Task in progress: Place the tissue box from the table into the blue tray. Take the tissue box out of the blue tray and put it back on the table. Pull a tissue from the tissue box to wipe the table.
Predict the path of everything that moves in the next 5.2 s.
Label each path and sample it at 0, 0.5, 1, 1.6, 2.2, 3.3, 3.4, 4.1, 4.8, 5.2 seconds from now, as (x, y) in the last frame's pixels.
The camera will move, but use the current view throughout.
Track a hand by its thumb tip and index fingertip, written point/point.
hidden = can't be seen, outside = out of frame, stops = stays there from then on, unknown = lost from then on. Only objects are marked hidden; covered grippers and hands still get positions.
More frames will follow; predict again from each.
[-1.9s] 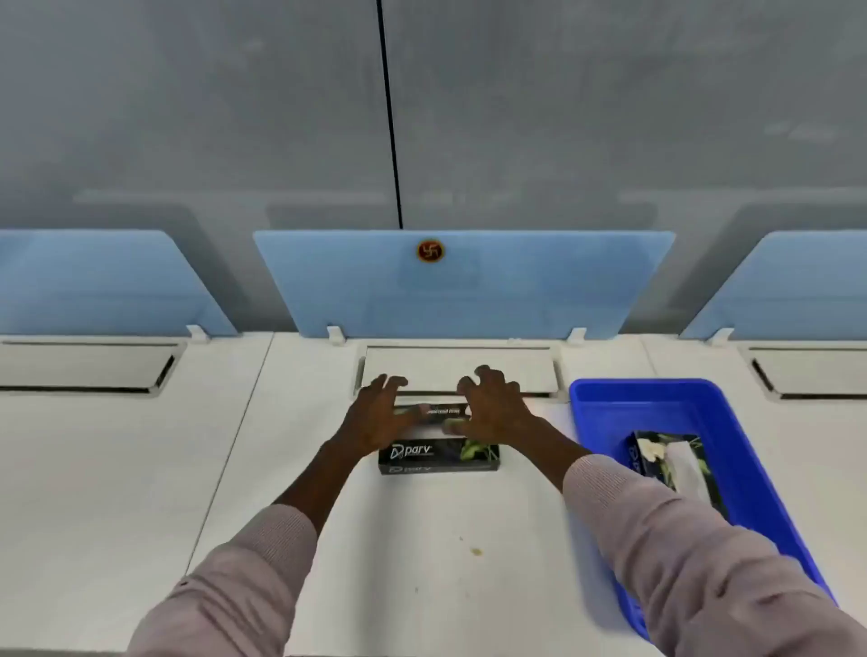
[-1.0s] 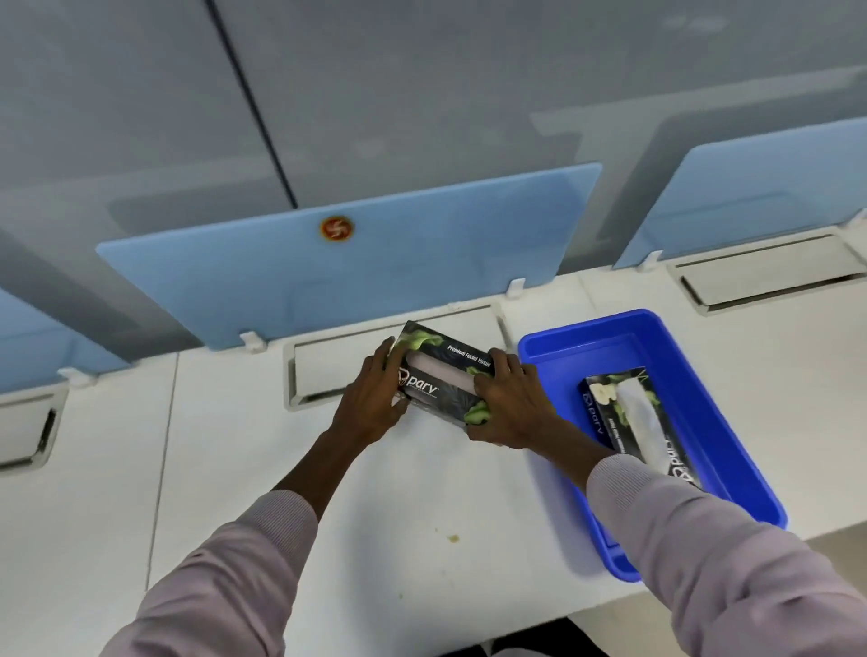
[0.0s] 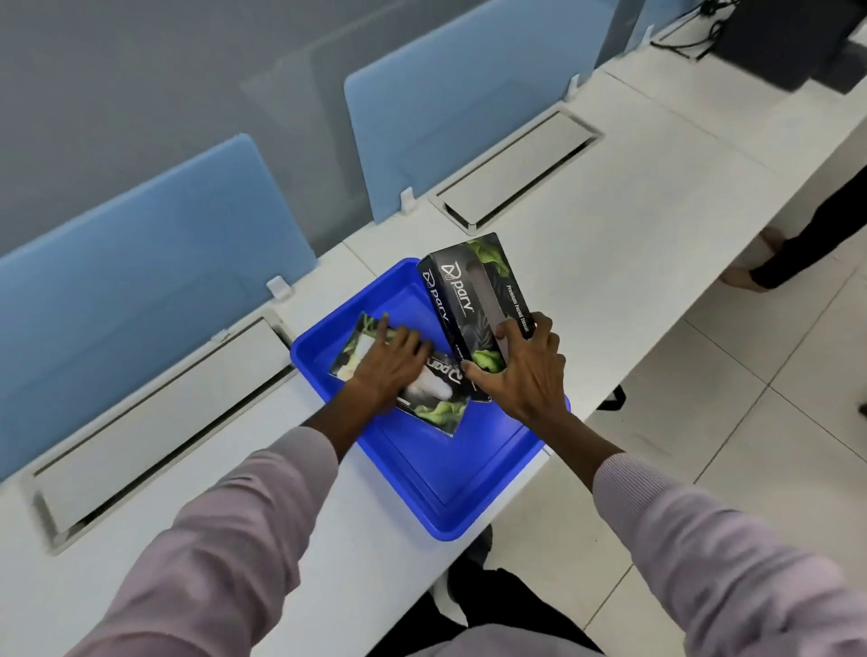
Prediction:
black floral tissue box with empty slot: (478, 309) (428, 354) (428, 382) stops
black floral tissue box with protruding tissue: (404, 375) (282, 389) (229, 469) (179, 528) (180, 534) (200, 522) stops
white tissue: (425, 386) (312, 371) (251, 455) (183, 518) (154, 544) (207, 596) (229, 612) (277, 639) hidden hidden
left hand: (384, 390)/(420, 340) (306, 441)/(268, 352) (272, 514)/(202, 439) (231, 559)/(160, 487) (194, 558)/(101, 527) (241, 583)/(226, 553) (237, 590)/(240, 582) (286, 652)/(287, 620) outside outside
right hand: (464, 364)/(501, 337) (416, 409)/(450, 363) (376, 417)/(406, 357) (216, 511)/(217, 483) (193, 502)/(197, 503) (218, 559)/(218, 566) (238, 562)/(234, 560) (271, 604)/(280, 598) (238, 656)/(257, 579) (274, 649)/(276, 571)

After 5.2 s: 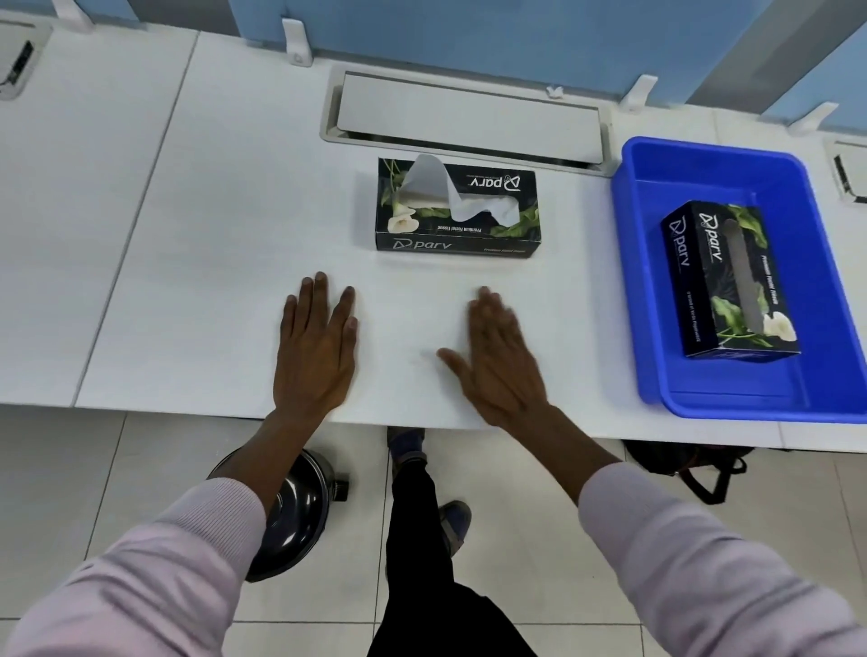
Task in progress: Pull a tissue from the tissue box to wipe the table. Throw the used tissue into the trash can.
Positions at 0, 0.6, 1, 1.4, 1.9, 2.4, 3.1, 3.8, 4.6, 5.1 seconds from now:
white tissue: hidden hidden hidden hidden hidden hidden (386, 437) (292, 500) (238, 533) (201, 556)
left hand: (346, 322)/(342, 289) (342, 320)/(342, 290) (342, 322)/(341, 291) (341, 323)/(341, 290) (336, 327)/(340, 294) (337, 326)/(343, 298) (357, 408)/(370, 400) (282, 489)/(283, 486) (128, 532)/(143, 518) (67, 581)/(88, 564)
right hand: (444, 352)/(479, 302) (440, 379)/(473, 330) (347, 415)/(381, 362) (477, 378)/(528, 345) (459, 402)/(498, 353) (340, 422)/(386, 372) (399, 425)/(400, 413) (301, 519)/(303, 466) (241, 536)/(255, 506) (225, 556)/(239, 536)

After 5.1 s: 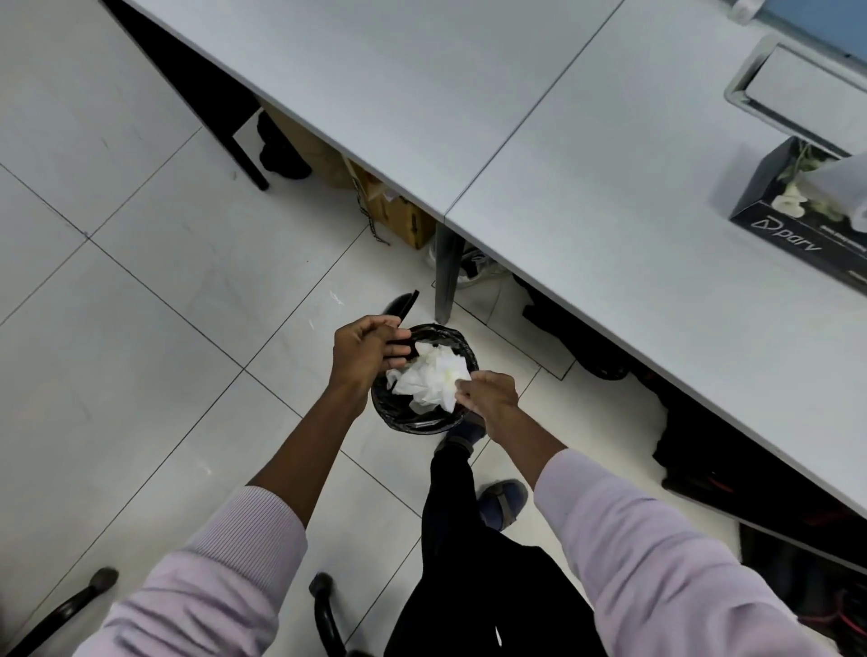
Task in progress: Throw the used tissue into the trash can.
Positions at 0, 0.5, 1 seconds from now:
left hand: (391, 330)/(399, 328) (422, 343)/(428, 341) (674, 289)/(673, 284)
right hand: (453, 387)/(465, 381) (473, 380)/(473, 382) (677, 296)/(669, 309)

